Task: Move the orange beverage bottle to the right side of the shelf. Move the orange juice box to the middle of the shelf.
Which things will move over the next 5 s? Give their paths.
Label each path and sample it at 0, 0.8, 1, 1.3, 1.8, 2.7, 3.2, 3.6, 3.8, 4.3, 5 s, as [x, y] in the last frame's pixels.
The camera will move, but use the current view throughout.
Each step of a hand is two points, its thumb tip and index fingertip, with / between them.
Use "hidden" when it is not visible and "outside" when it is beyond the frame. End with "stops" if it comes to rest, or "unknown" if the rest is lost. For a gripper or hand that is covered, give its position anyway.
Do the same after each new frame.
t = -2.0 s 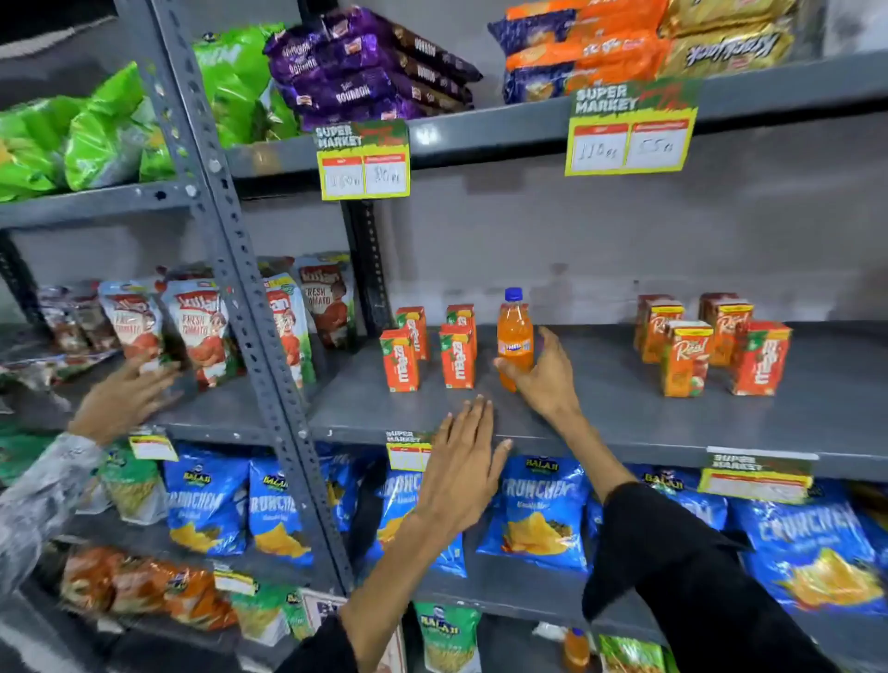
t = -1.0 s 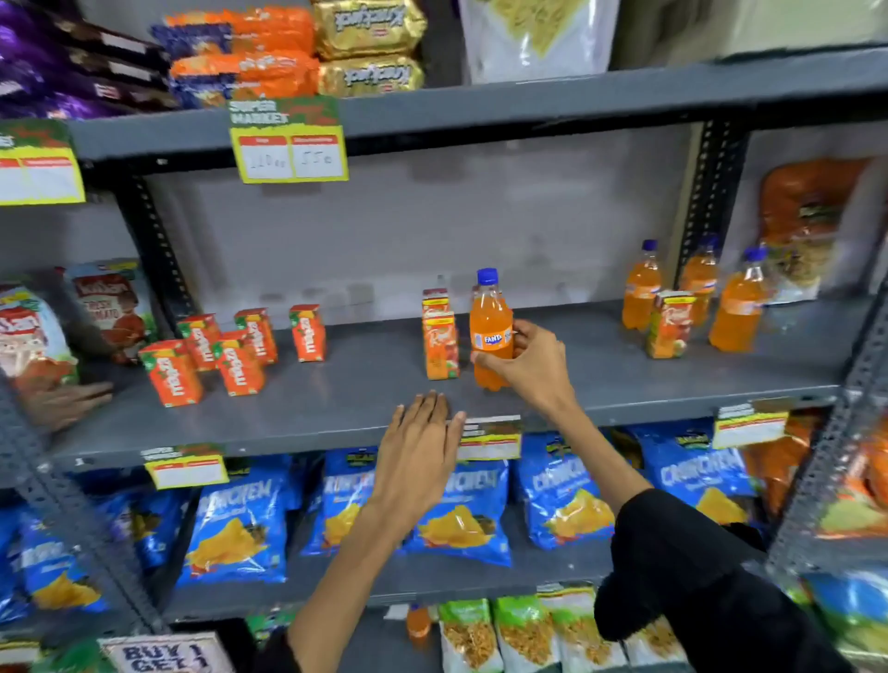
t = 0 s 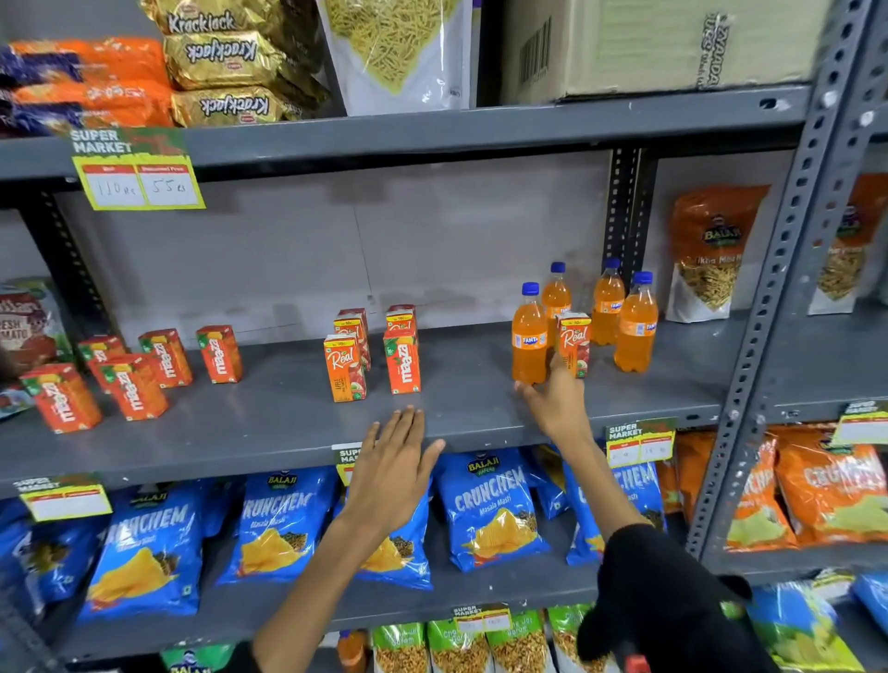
Maaza juice box: [402, 361] [402, 355] [402, 368] [332, 395] [179, 375] [194, 381] stops
Real juice box: [572, 344] [572, 344] [572, 344] [572, 344] [572, 344] [572, 344] [572, 341] [574, 340] [570, 351] [430, 362] [405, 363]
left hand: [438, 442]/[418, 408] [372, 439]/[356, 413] [352, 441]/[337, 417] [264, 457]/[254, 434] [142, 464]/[155, 445] [283, 449]/[279, 423] [460, 438]/[435, 420] [457, 436]/[433, 417] [457, 435]/[432, 414] [406, 445]/[385, 423] [345, 446]/[335, 419]
right hand: [517, 382]/[539, 363] [378, 372]/[401, 367] [376, 384]/[396, 379] [292, 408]/[322, 404] [143, 391]/[168, 392] [292, 383]/[327, 365] [551, 366]/[585, 341] [552, 361]/[572, 352] [545, 368]/[566, 364] [399, 383]/[435, 366] [365, 388]/[392, 368]

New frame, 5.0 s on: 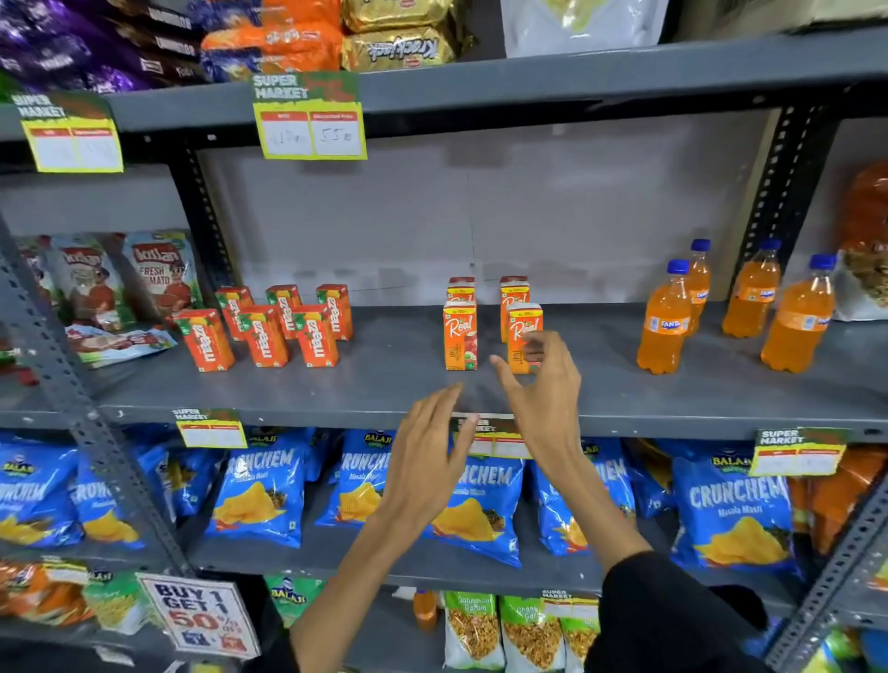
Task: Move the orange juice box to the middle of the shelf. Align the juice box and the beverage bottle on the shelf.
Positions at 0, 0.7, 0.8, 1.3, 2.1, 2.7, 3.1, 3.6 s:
left hand: [473, 415]/[459, 386] [288, 353]/[246, 349] [282, 356]/[239, 345] [277, 362]/[242, 349] [326, 359]/[298, 346] [486, 353]/[436, 340] stops
right hand: [495, 358]/[523, 340] [285, 361]/[338, 342] [281, 360]/[335, 342] [296, 364]/[334, 344] [360, 356]/[387, 340] [502, 359]/[550, 346] [500, 360]/[534, 351] [496, 357]/[539, 343]

